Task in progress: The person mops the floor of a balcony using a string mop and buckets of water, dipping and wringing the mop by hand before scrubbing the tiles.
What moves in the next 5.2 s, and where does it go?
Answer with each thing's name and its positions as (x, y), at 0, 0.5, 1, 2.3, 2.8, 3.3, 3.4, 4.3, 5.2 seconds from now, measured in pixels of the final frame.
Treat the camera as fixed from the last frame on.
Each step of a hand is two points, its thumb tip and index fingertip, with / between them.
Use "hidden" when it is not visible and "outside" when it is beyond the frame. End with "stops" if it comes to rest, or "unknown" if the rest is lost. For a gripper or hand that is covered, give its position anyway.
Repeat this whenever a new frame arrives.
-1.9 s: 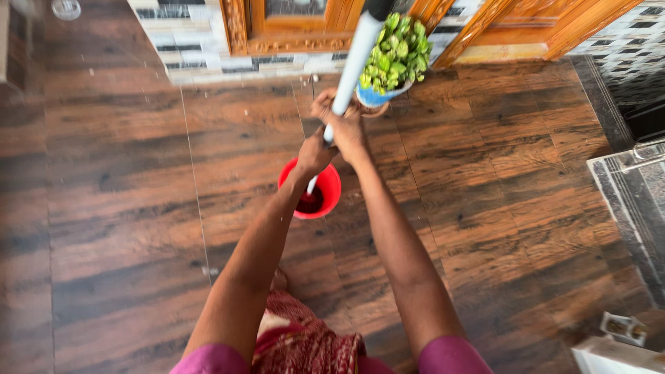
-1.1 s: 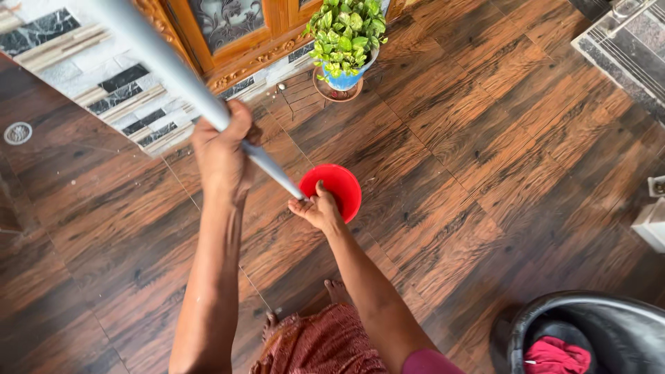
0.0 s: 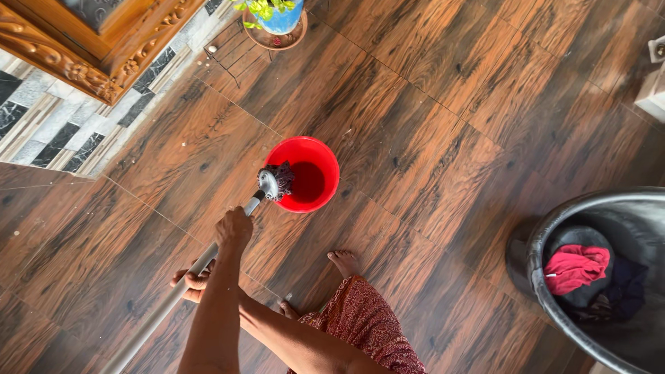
string mop with grey handle: (203, 262) (204, 283) (248, 259) (241, 252) (237, 259) (241, 253) (241, 251) (232, 208) (206, 283)
left hand: (254, 219)/(241, 217) (253, 226)/(252, 227) (248, 257)/(247, 246) (228, 260)/(229, 244) (231, 264)/(229, 252) (229, 262)/(233, 249) (229, 260)/(233, 246) (223, 217)/(231, 199) (203, 289)/(199, 285)
right hand: (192, 277)/(195, 264) (305, 207)/(280, 215) (325, 186)/(288, 173) (314, 175)/(294, 172) (312, 166)/(311, 166) (290, 170)/(293, 173) (296, 173)/(296, 175) (313, 172)/(305, 178) (319, 194)/(318, 194)

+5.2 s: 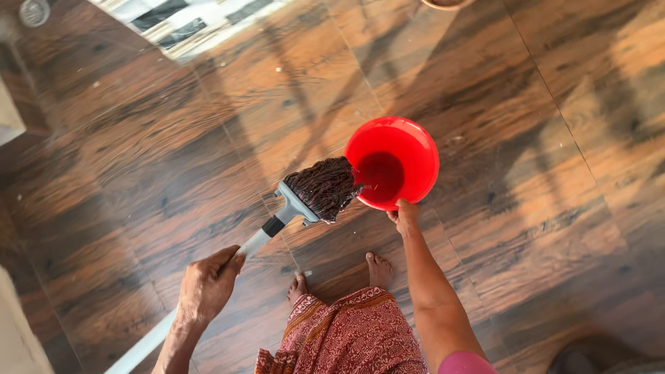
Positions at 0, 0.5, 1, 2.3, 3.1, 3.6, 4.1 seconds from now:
string mop with grey handle: (244, 252) (113, 304) outside outside outside outside outside
red plastic bucket: (391, 164) (313, 221) (146, 207) outside outside outside outside
left hand: (239, 259)/(236, 249) (121, 320)/(117, 311) outside outside outside outside outside
right hand: (393, 198)/(391, 198) (339, 222)/(343, 230) (159, 185)/(163, 166) outside outside outside outside

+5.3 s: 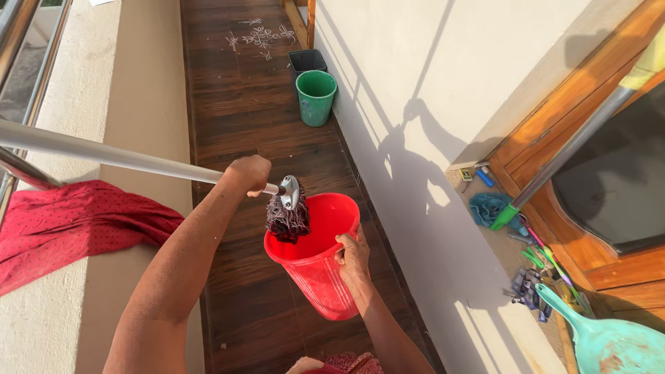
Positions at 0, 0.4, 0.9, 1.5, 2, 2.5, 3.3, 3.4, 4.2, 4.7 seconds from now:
string mop with grey handle: (213, 177) (208, 102) (211, 60) (224, 62) (219, 47) (216, 42) (245, 9) outside outside outside
red plastic bucket: (317, 255) (297, 177) (289, 130) (295, 132) (311, 148) (321, 157) stops
left hand: (245, 193)/(256, 185) (238, 115)/(244, 112) (239, 72)/(244, 72) (249, 70)/(251, 72) (240, 58)/(244, 61) (233, 55)/(234, 56) (232, 41)/(235, 42) (238, 24)/(246, 24) outside (231, 3)/outside
right hand: (338, 237)/(350, 216) (308, 152)/(318, 139) (299, 111)/(308, 103) (305, 119)/(317, 117) (314, 133)/(328, 133) (300, 122)/(306, 129) unknown

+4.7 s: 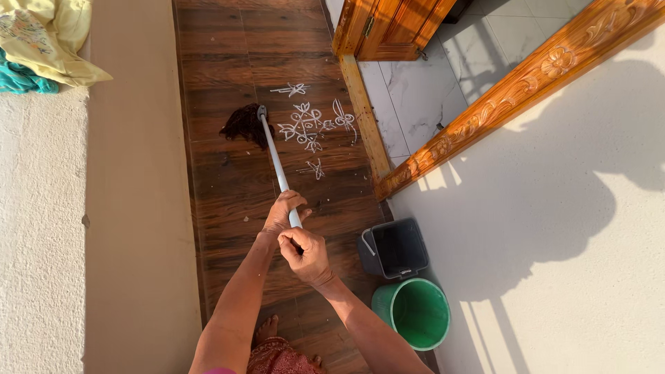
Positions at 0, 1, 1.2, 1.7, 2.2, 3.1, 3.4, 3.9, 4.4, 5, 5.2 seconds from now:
string mop with grey handle: (279, 171) (368, 213) (372, 223) (358, 205) (316, 111) (306, 115) (347, 120) (337, 103) (375, 154) (374, 143) (398, 173)
left hand: (306, 214)/(306, 203) (397, 267)/(388, 266) (411, 274)/(401, 274) (403, 253)/(401, 240) (380, 144)/(373, 141) (349, 167)/(345, 154) (394, 178)/(375, 174) (346, 163)/(353, 149) (441, 233)/(421, 231) (395, 214)/(399, 197) (439, 271)/(433, 259)
right hand: (282, 239)/(282, 239) (412, 289)/(409, 291) (440, 299)/(436, 302) (443, 259)/(427, 259) (394, 124)/(388, 123) (354, 154)/(345, 158) (401, 165)/(390, 168) (356, 150)/(351, 152) (473, 245)/(453, 251) (410, 215)/(406, 216) (460, 271)/(455, 265)

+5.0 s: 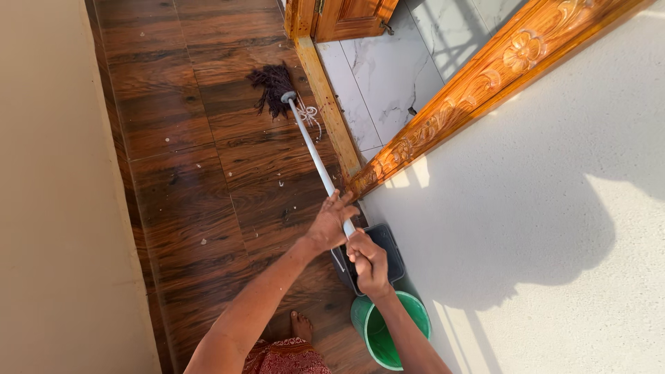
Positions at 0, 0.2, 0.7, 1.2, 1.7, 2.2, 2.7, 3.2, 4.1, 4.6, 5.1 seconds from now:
string mop with grey handle: (317, 161) (345, 199) (345, 155) (303, 111) (331, 194) (265, 107) (284, 163) (267, 157) (207, 201) (337, 203) (332, 269)
left hand: (354, 237)/(357, 216) (401, 311)/(395, 296) (379, 235)/(390, 227) (322, 214)/(317, 182) (391, 259)/(386, 252) (314, 213)/(311, 182) (318, 245)/(312, 222) (332, 200)/(330, 200) (280, 211)/(274, 215) (371, 249)/(372, 247) (385, 313)/(384, 311)
right hand: (359, 256)/(354, 258) (418, 328)/(411, 322) (390, 252)/(396, 243) (325, 185)/(326, 168) (472, 312)/(476, 307) (305, 164)/(313, 152) (357, 285)/(356, 255) (395, 223)/(393, 214) (320, 255)/(318, 260) (436, 312)/(428, 311) outside

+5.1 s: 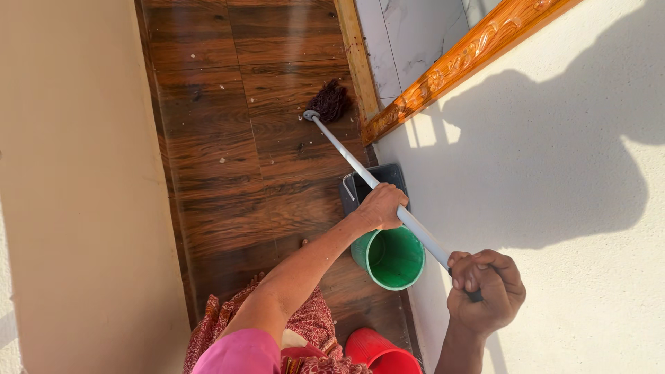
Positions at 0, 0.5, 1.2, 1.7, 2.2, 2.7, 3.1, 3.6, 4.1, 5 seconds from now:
string mop with grey handle: (359, 167) (255, 191) (400, 216) (368, 219) (205, 161) (206, 234) (199, 241) (196, 228) (291, 332) (269, 235)
left hand: (395, 221)/(395, 219) (299, 217)/(296, 218) (428, 249)/(424, 251) (411, 259)/(414, 259) (267, 173)/(263, 174) (281, 210)/(280, 216) (275, 231)/(262, 240) (256, 226)/(246, 224) (375, 330)/(365, 315) (351, 289)/(336, 283)
right hand: (481, 270)/(475, 260) (353, 257)/(347, 259) (510, 329)/(502, 324) (550, 337)/(540, 324) (299, 200)/(292, 202) (340, 279)/(324, 283) (315, 338)/(308, 343) (266, 286)/(259, 293) outside (338, 317)/(331, 317)

